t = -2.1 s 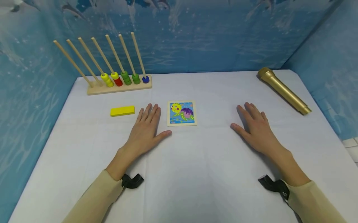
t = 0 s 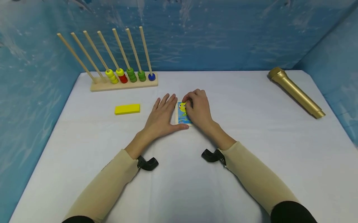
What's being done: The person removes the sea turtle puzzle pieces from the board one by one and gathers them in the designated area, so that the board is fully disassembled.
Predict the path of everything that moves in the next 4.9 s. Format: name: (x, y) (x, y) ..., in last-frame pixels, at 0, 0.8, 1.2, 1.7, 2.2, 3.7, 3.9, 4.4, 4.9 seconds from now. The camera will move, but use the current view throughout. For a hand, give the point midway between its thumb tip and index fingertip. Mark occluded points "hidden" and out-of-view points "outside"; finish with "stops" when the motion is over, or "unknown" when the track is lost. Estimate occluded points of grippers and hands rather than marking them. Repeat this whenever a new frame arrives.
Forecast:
puzzle piece with yellow turtle face: (182, 106) (182, 106) (182, 106) (182, 106) (182, 106) (207, 92) stops
right hand: (192, 102) (191, 100) (190, 103) (192, 103) (187, 101) (217, 85) (218, 84) (196, 96) (191, 104)

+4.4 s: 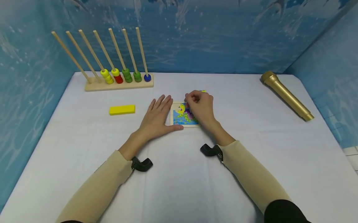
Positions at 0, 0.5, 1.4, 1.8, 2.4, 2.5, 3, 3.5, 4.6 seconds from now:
blue puzzle piece with yellow flipper: (177, 115) (177, 115) (177, 114) (179, 113) (181, 107) (183, 105) (205, 102) (205, 103) hidden
right hand: (191, 98) (186, 105) (184, 106) (184, 106) (189, 102) (192, 100) (212, 97) (212, 99) (185, 106)

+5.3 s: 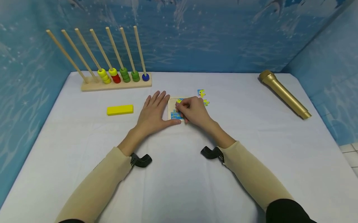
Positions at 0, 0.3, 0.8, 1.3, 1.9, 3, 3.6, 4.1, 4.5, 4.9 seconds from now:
blue water corner puzzle piece: (175, 116) (175, 115) (175, 115) (176, 114) (205, 114) (205, 114) (205, 114) (205, 114) hidden hidden
right hand: (182, 109) (182, 108) (181, 109) (185, 111) (215, 110) (213, 109) (214, 101) (200, 91) (190, 96) (189, 96)

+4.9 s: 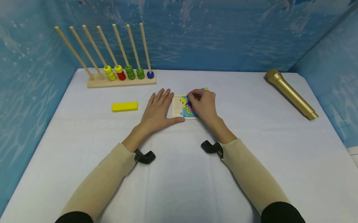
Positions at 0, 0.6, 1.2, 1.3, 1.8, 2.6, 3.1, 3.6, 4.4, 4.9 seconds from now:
blue edge puzzle piece with yellow tab: (186, 100) (186, 100) (186, 100) (186, 100) (186, 100) (185, 99) (187, 99) (187, 99) (200, 90) (218, 89)
right hand: (194, 94) (192, 97) (192, 94) (192, 94) (193, 94) (193, 95) (192, 96) (190, 100) (206, 86) (227, 83)

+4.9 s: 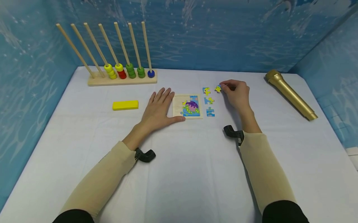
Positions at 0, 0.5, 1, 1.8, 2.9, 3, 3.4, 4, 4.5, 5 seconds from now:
yellow, green and purple puzzle piece: (187, 106) (187, 106) (187, 106) (187, 106) (187, 105) (188, 104) (209, 94) (223, 100) stops
right hand: (227, 83) (226, 81) (201, 92) (195, 98) (194, 101) (195, 100) (216, 89) (230, 95) (233, 92) (230, 98)

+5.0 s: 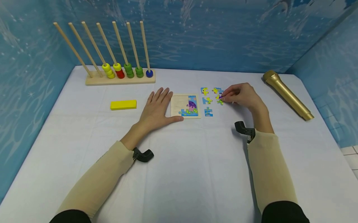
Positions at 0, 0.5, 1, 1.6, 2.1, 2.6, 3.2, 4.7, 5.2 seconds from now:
blue and green edge puzzle piece: (185, 113) (185, 113) (185, 113) (185, 113) (185, 113) (185, 113) (186, 111) (222, 113) hidden
right hand: (228, 98) (231, 92) (225, 93) (195, 106) (194, 111) (193, 112) (193, 110) (232, 105) (218, 102)

